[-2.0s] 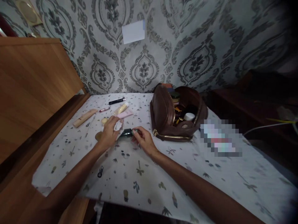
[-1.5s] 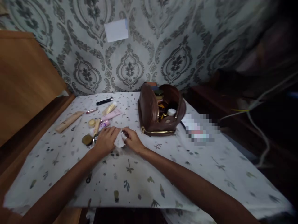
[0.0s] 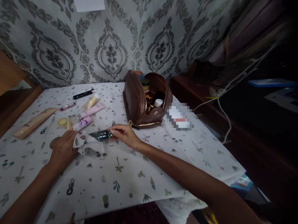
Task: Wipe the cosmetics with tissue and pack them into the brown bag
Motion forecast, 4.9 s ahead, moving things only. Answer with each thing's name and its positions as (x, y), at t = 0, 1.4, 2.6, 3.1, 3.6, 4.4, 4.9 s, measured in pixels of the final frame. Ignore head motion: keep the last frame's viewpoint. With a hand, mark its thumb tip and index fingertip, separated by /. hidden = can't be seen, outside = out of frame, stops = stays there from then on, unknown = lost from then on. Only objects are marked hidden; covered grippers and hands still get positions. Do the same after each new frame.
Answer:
dark green bottle with green cap: (100, 135) (109, 134) (104, 136) (110, 135) (100, 141) (104, 141) (110, 136)
white tissue: (87, 144) (108, 145) (97, 143) (104, 137) (86, 150) (99, 147) (107, 138)
left hand: (82, 138)/(83, 139) (104, 137)/(106, 130) (100, 142)/(102, 129) (109, 140)/(106, 134) (92, 154)/(90, 145) (105, 153)/(98, 142) (109, 142)/(104, 134)
right hand: (109, 132)/(107, 131) (105, 136)/(112, 138) (108, 138)/(107, 131) (108, 141)/(108, 126) (108, 139)/(109, 132) (107, 140)/(110, 138) (108, 136)/(109, 133)

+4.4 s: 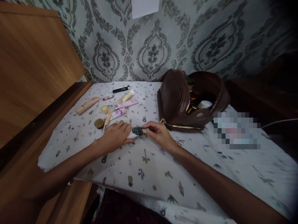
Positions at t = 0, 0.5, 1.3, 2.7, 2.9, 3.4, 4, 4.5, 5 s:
dark green bottle with green cap: (136, 131) (144, 128) (134, 128) (144, 132) (145, 132) (135, 133) (143, 135) (139, 137) (135, 138)
white tissue: (131, 135) (139, 130) (115, 116) (139, 132) (139, 132) (125, 135) (139, 134) (133, 135) hidden
left hand: (135, 141)/(130, 130) (141, 133)/(137, 125) (121, 120)/(127, 117) (143, 138)/(137, 129) (145, 139)/(139, 131) (131, 142)/(128, 131) (144, 142)/(142, 127) (137, 142)/(138, 135) (126, 149)/(129, 134)
right hand: (141, 130)/(142, 130) (144, 126)/(143, 125) (146, 130)/(145, 131) (144, 135)/(143, 125) stops

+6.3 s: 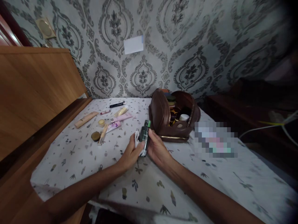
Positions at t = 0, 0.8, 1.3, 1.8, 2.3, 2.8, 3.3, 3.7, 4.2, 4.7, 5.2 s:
dark green bottle with green cap: (144, 138) (137, 135) (138, 141) (149, 138) (222, 129) (203, 93) (169, 103) (169, 106) (168, 107) hidden hidden
white tissue: (136, 138) (124, 152) (123, 154) (132, 132) hidden hidden hidden hidden hidden hidden (143, 129)
left hand: (145, 140)/(142, 132) (120, 131)/(127, 142) (135, 133)/(135, 144) (142, 127)/(138, 141) (175, 119)/(180, 116) (167, 117)/(173, 110) (167, 116)/(175, 110) (166, 117)/(174, 110) (166, 117)/(176, 109) (165, 118)/(177, 109) (139, 129)/(146, 123)
right hand: (148, 130)/(146, 130) (141, 138)/(145, 131) (140, 139)/(140, 133) (158, 129)/(156, 123) (250, 124)/(247, 116) (217, 80)/(215, 77) (167, 95)/(166, 93) (167, 98)/(167, 93) (172, 102)/(166, 100) (172, 103)/(167, 100) (176, 99)/(171, 100)

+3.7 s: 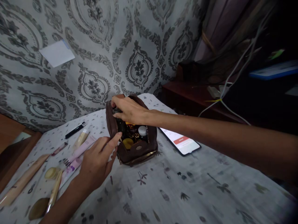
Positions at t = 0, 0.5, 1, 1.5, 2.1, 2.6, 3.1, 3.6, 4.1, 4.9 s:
white tissue: hidden hidden hidden (97, 170) hidden hidden hidden (78, 221) (103, 202) (76, 196)
pale pink tube with silver cap: (81, 149) (81, 149) (81, 149) (81, 149) (81, 149) (81, 149) (78, 144) (93, 198) (88, 198) (94, 193)
left hand: (114, 148)/(121, 133) (114, 148)/(122, 133) (113, 150)/(121, 133) (91, 173)/(100, 159) (70, 180)/(73, 185) (77, 155)/(74, 153) (73, 156)/(71, 153) (86, 218)/(84, 198) (108, 209)/(103, 179) (71, 180)/(81, 172)
right hand: (115, 114)/(112, 108) (122, 117)/(114, 116) (123, 118)/(115, 116) (119, 117)/(115, 118) (82, 212)/(98, 213) (87, 200)/(97, 205) (83, 198)/(91, 189) (85, 203)/(90, 193) unknown

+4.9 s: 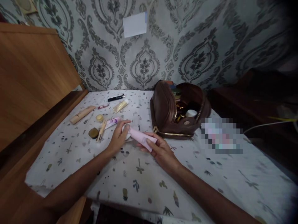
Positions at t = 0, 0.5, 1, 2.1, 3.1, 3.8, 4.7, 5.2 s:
white tissue: (127, 135) (123, 143) hidden (128, 142) hidden (136, 139) (113, 151) (142, 146)
pale pink tube with silver cap: (141, 138) (140, 143) (140, 139) (133, 137) hidden (137, 144) (127, 149) (114, 150)
left hand: (128, 123)/(130, 123) (129, 126)/(126, 129) unknown
right hand: (146, 139)/(143, 134) (146, 143)/(141, 139) (143, 142)/(140, 135) (134, 145)/(132, 130) (134, 145)/(133, 137) (137, 149)/(136, 132) (138, 151)/(135, 143) (142, 147)/(137, 144)

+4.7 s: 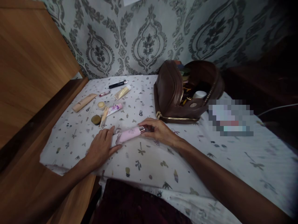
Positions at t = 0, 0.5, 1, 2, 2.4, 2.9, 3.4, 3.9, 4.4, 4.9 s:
white tissue: (115, 136) (144, 130) (116, 131) (120, 130) (115, 128) (135, 127) (134, 129) (137, 130) (139, 130) (136, 128)
pale pink tube with silver cap: (129, 134) (116, 134) (128, 131) (130, 129) (128, 127) (137, 127) (138, 128) (141, 128) stops
left hand: (120, 143)/(116, 128) (144, 136)/(145, 123) (121, 136)/(119, 126) (127, 134)/(121, 131) (119, 131)/(113, 130) (137, 130)/(131, 126) (139, 118)/(134, 124) (140, 116)/(136, 123) (142, 117)/(139, 118) (135, 130)/(136, 125)
right hand: (140, 134)/(137, 127) (144, 132)/(139, 128) (140, 134)/(139, 130) (139, 135)/(137, 126) (142, 128)/(139, 119) (141, 132)/(139, 116) (140, 133)/(139, 119) (140, 132)/(139, 127) (138, 130)/(135, 127) (139, 132)/(136, 123)

